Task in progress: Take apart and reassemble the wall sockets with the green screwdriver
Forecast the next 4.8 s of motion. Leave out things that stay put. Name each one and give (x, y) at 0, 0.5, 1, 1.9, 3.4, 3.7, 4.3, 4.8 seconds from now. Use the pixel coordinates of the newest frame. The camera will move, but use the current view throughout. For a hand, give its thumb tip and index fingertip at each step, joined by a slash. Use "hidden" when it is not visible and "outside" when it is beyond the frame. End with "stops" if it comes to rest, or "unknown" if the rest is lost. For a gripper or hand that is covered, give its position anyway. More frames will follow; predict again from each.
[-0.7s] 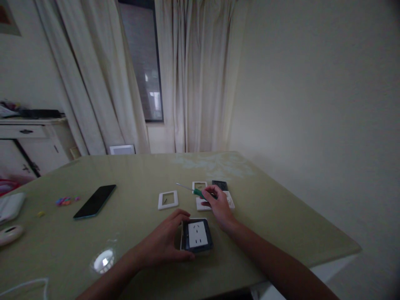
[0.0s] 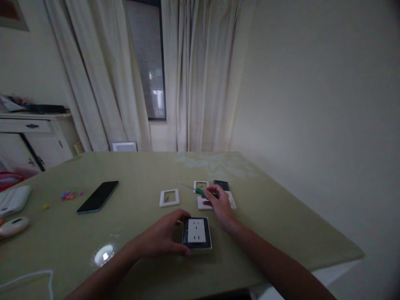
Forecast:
green screwdriver: (199, 192) (205, 177) (189, 196) (189, 196) (182, 199) stops
wall socket in white box: (197, 234) (196, 233) (192, 228) stops
left hand: (188, 256)/(191, 221) (186, 252)/(192, 220) (182, 246)/(186, 218) stops
right hand: (204, 189)/(206, 191) (211, 174)/(221, 168) (180, 183)/(187, 185) (180, 183)/(186, 186) (176, 194)/(163, 178) (176, 193)/(164, 179) stops

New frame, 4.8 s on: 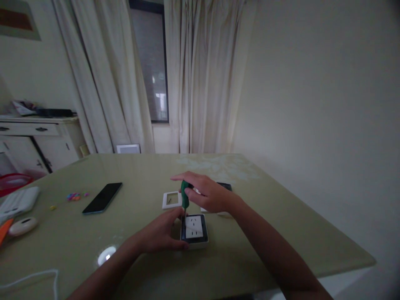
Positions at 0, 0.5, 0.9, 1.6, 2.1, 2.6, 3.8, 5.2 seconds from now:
green screwdriver: (186, 200) (187, 201) (187, 200) (186, 199) (186, 200) (187, 201) (185, 202) (220, 182)
left hand: (185, 247)/(186, 223) (186, 247)/(187, 223) (186, 246)/(187, 223) (185, 246)/(187, 223) (185, 246)/(187, 222) (184, 246)/(186, 222) (185, 247)/(185, 223) (190, 207)/(195, 205)
right hand: (181, 193)/(170, 180) (182, 191)/(172, 170) (184, 194)/(169, 176) (187, 192)/(171, 177) (180, 196)/(171, 182) (180, 201)/(177, 191) (179, 204)/(182, 189) (232, 174)/(232, 176)

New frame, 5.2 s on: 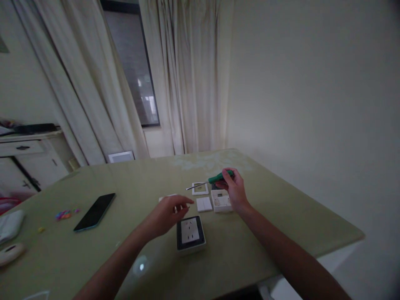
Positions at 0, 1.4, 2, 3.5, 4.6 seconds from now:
green screwdriver: (212, 180) (214, 180) (214, 180) (214, 180) (184, 192)
wall socket in white box: (191, 234) (191, 234) (191, 234) (196, 239) (181, 233)
left hand: (186, 208)/(191, 206) (198, 226)/(199, 228) (200, 227)/(197, 233) (207, 235)/(202, 236) (185, 253)/(187, 220)
right hand: (223, 170)/(224, 172) (224, 170)/(226, 172) (224, 170)/(226, 172) (224, 170)/(226, 172) (175, 182)/(179, 180)

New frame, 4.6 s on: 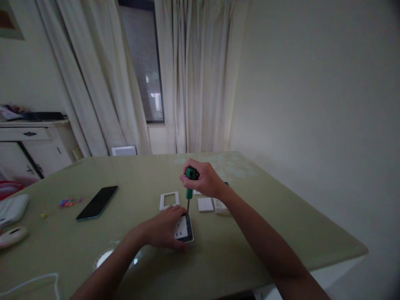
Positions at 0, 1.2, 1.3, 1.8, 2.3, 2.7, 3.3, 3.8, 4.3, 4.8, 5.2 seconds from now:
green screwdriver: (189, 190) (187, 198) (187, 199) (186, 198) (185, 199) (186, 201) (186, 199) (191, 198) (187, 200) stops
right hand: (181, 180)/(185, 177) (176, 190)/(177, 184) (176, 191)/(175, 184) (178, 190)/(172, 181) (180, 192)/(167, 181) (178, 193)/(168, 186) (180, 190)/(166, 181) (179, 189)/(173, 175) (180, 193)/(167, 180) stops

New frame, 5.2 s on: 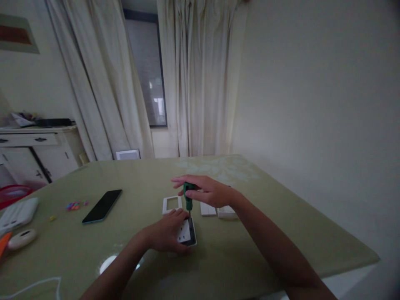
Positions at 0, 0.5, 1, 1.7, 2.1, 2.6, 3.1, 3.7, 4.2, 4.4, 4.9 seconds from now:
green screwdriver: (189, 203) (190, 205) (190, 203) (191, 201) (192, 202) (190, 203) (201, 187) (205, 185) (209, 184) (209, 184) (217, 175)
white socket faceplate frame: (173, 204) (173, 204) (173, 204) (173, 204) (173, 204) (173, 204) (174, 204) (171, 202) (186, 231) stops
left hand: (188, 254)/(192, 222) (188, 253)/(191, 221) (189, 254)/(192, 222) (190, 254)/(192, 222) (189, 253)/(191, 223) (189, 253)/(192, 221) (173, 208)/(173, 201) (174, 208)/(171, 203) (181, 251)/(195, 220) (180, 252)/(193, 218) (182, 251)/(194, 222)
right hand: (185, 195)/(170, 183) (189, 201)/(173, 188) (188, 201)/(172, 181) (189, 197)/(175, 176) (182, 200)/(185, 188) (184, 204)/(185, 194) (194, 173)/(199, 173) (199, 170)/(205, 170) (203, 169)/(209, 168) (203, 169)/(209, 168) (215, 157)/(220, 159)

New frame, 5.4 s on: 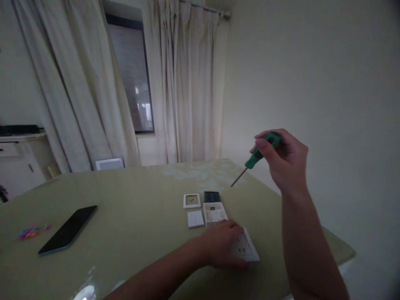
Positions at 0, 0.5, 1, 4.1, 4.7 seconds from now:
green screwdriver: (254, 158) (271, 162) (231, 156) (172, 204) (175, 199)
wall socket in white box: (244, 247) (249, 205) (243, 203) stops
white socket faceplate frame: (244, 245) (249, 202) (244, 201) stops
dark switch module: (212, 197) (212, 197) (212, 197) (155, 200) (155, 199)
left hand: (249, 273)/(245, 237) (252, 215)/(248, 199) (199, 192)/(200, 188) unknown
right hand: (256, 139)/(257, 139) (275, 144)/(273, 141) (222, 156)/(224, 157) (161, 219)/(148, 190) (164, 219)/(156, 182)

